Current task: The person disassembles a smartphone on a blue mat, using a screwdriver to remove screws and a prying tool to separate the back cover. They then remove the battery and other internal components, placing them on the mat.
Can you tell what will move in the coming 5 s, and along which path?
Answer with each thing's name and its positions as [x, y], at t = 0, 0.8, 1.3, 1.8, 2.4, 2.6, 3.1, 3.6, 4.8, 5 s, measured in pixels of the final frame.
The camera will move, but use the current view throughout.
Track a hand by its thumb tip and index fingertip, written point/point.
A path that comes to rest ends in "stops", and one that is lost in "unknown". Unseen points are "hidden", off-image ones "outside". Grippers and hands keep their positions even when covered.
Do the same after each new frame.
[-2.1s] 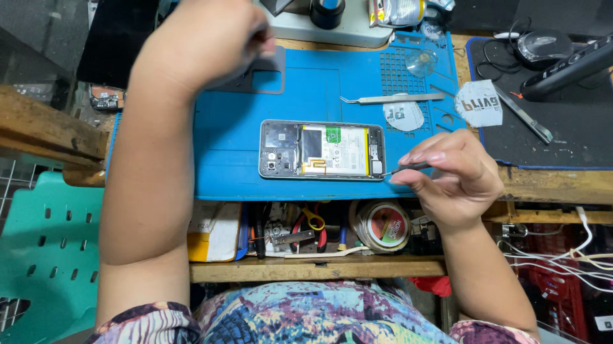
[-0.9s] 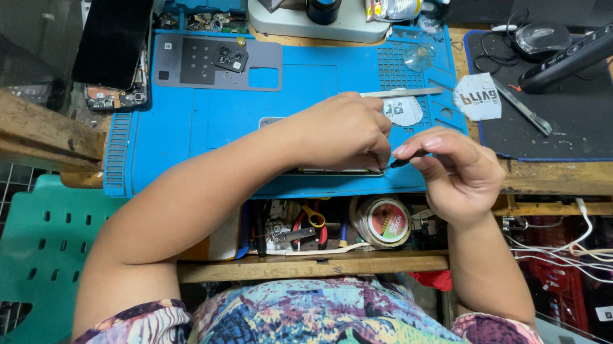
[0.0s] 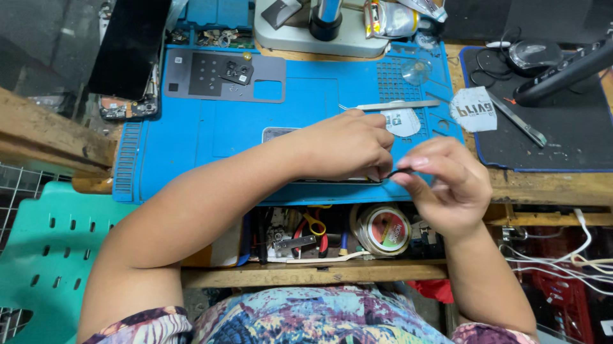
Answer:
black screwdriver with yellow cap: [407, 170] [415, 174] [427, 175] [426, 179] [413, 169] [413, 170] [415, 172] [414, 173] [396, 162] [402, 170]
left hand: [373, 182]/[375, 174] [372, 176]/[374, 175] [374, 184]/[375, 185] [378, 184]/[376, 182] [366, 180]/[375, 179] [368, 185]/[376, 186] [369, 188]/[376, 180] [342, 107]/[343, 105] [313, 114]/[318, 104] [359, 161]/[371, 158]
right hand: [394, 177]/[409, 161] [409, 178]/[437, 159] [426, 180]/[463, 157] [424, 182]/[462, 162] [406, 173]/[430, 156] [407, 174]/[429, 157] [410, 175]/[438, 157] [411, 177]/[442, 159] [396, 174]/[412, 143] [389, 175]/[407, 160]

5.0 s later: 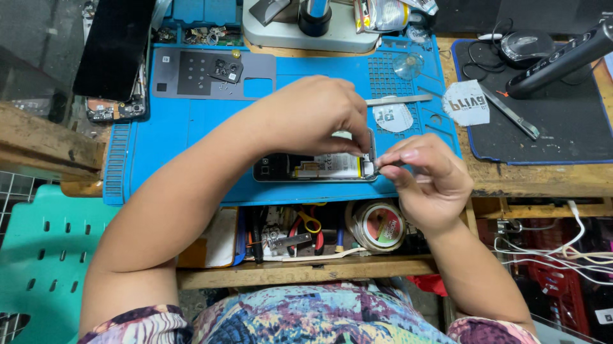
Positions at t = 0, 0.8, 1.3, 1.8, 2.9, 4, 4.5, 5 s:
black screwdriver with yellow cap: [393, 165] [392, 170] [392, 161] [431, 152] [401, 120] [388, 117] [384, 117] [388, 113]
left hand: [350, 157]/[363, 154] [360, 181]/[366, 172] [363, 180]/[366, 171] [364, 180]/[364, 176] [244, 57]/[240, 47] [381, 139]/[397, 109] [376, 153]/[374, 124] [358, 137]/[360, 127]
right hand: [381, 171]/[397, 155] [396, 176]/[402, 164] [388, 167]/[406, 144] [434, 154]/[473, 131] [399, 124]/[425, 103] [380, 114]/[395, 96] [386, 114]/[389, 97] [378, 120]/[394, 89]

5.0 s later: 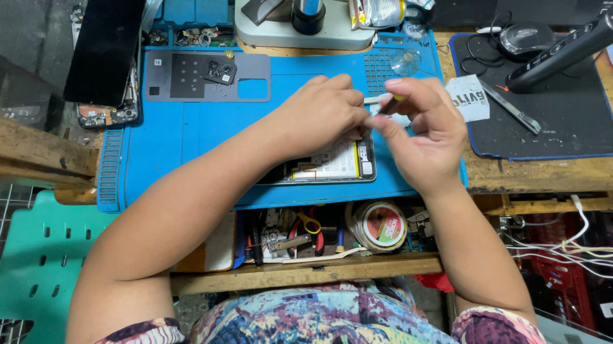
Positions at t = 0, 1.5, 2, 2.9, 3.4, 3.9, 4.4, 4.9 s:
left hand: [355, 135]/[358, 124] [349, 141]/[358, 130] [355, 145]/[359, 131] [198, 85]/[198, 72] [333, 79]/[330, 63] [376, 122]/[397, 96] [380, 127]/[384, 112] [378, 129]/[381, 113]
right hand: [375, 119]/[391, 86] [380, 114]/[405, 83] [388, 114]/[420, 86] [387, 107]/[412, 77] [382, 108]/[406, 84] [377, 118]/[401, 91] [380, 113]/[395, 88] [377, 118]/[399, 85]

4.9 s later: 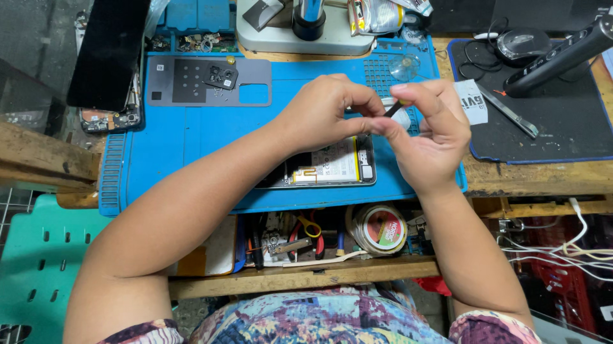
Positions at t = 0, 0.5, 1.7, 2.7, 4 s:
black screwdriver with yellow cap: [389, 114] [391, 109] [425, 99] [416, 103] [391, 111]
left hand: [376, 133]/[379, 118] [369, 134]/[370, 122] [360, 137]/[363, 137] [367, 132]/[364, 128] [360, 133]/[360, 130]
right hand: [375, 122]/[395, 90] [377, 115]/[399, 83] [417, 102]/[456, 68] [408, 106]/[444, 70] [387, 118]/[406, 86]

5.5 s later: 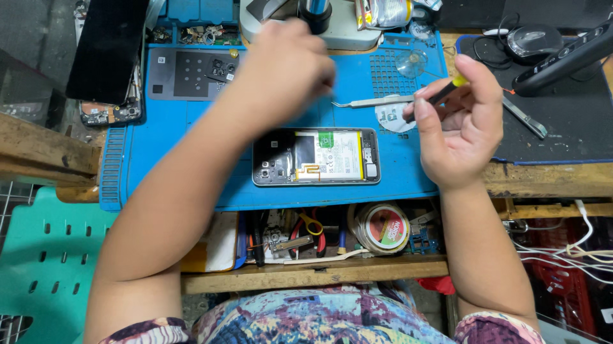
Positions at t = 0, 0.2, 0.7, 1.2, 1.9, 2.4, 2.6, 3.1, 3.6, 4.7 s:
smartphone with exposed battery: [316, 157] [316, 157] [316, 157] [312, 157] [332, 185] [371, 121] [371, 128] [363, 127] [367, 126] [371, 143]
black screwdriver with yellow cap: [432, 101] [431, 97] [415, 116] [422, 158] stops
left hand: [322, 92]/[321, 89] [233, 74]/[229, 70] [253, 120]/[247, 94] [274, 192]/[261, 125] [271, 216]/[331, 157] [356, 110]/[361, 140] [352, 115]/[360, 136] [345, 115]/[352, 139] [346, 114]/[352, 141] [341, 137]/[367, 148]
right hand: [418, 102]/[456, 67] [421, 95]/[448, 53] [399, 107]/[398, 81] [361, 138]/[375, 107] [373, 178]/[371, 167] [338, 195]/[368, 189] [331, 191]/[346, 186] [328, 189]/[327, 191] [309, 191]/[333, 191] [296, 212]/[328, 170]

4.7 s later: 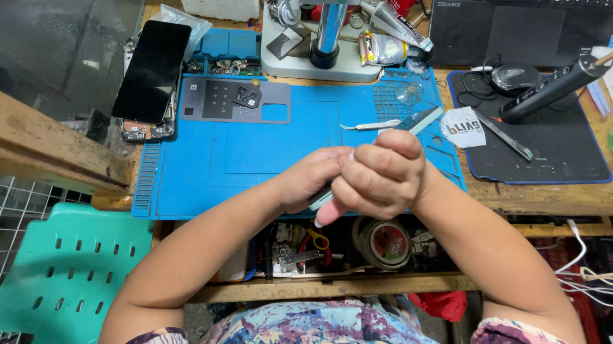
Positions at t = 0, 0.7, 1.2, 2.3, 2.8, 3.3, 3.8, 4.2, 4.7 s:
smartphone with exposed battery: [376, 159] [374, 151] [377, 160] [371, 157] [377, 158] [376, 157] [362, 142] [341, 134] [323, 122]
left hand: [350, 154]/[373, 165] [347, 182]/[368, 184] [346, 193]/[381, 178] [337, 197]/[381, 174] [344, 204]/[385, 175] [342, 208]/[385, 174] [330, 184]/[380, 165] [306, 118]/[368, 132] [288, 109]/[354, 108]
right hand: [314, 213]/[343, 176] [337, 204]/[359, 154] [348, 192]/[389, 138] [391, 131]/[413, 101] [424, 120]/[427, 104] [425, 99]/[431, 105] [398, 116]/[418, 71] [408, 145]/[442, 110] [466, 181]/[486, 167]

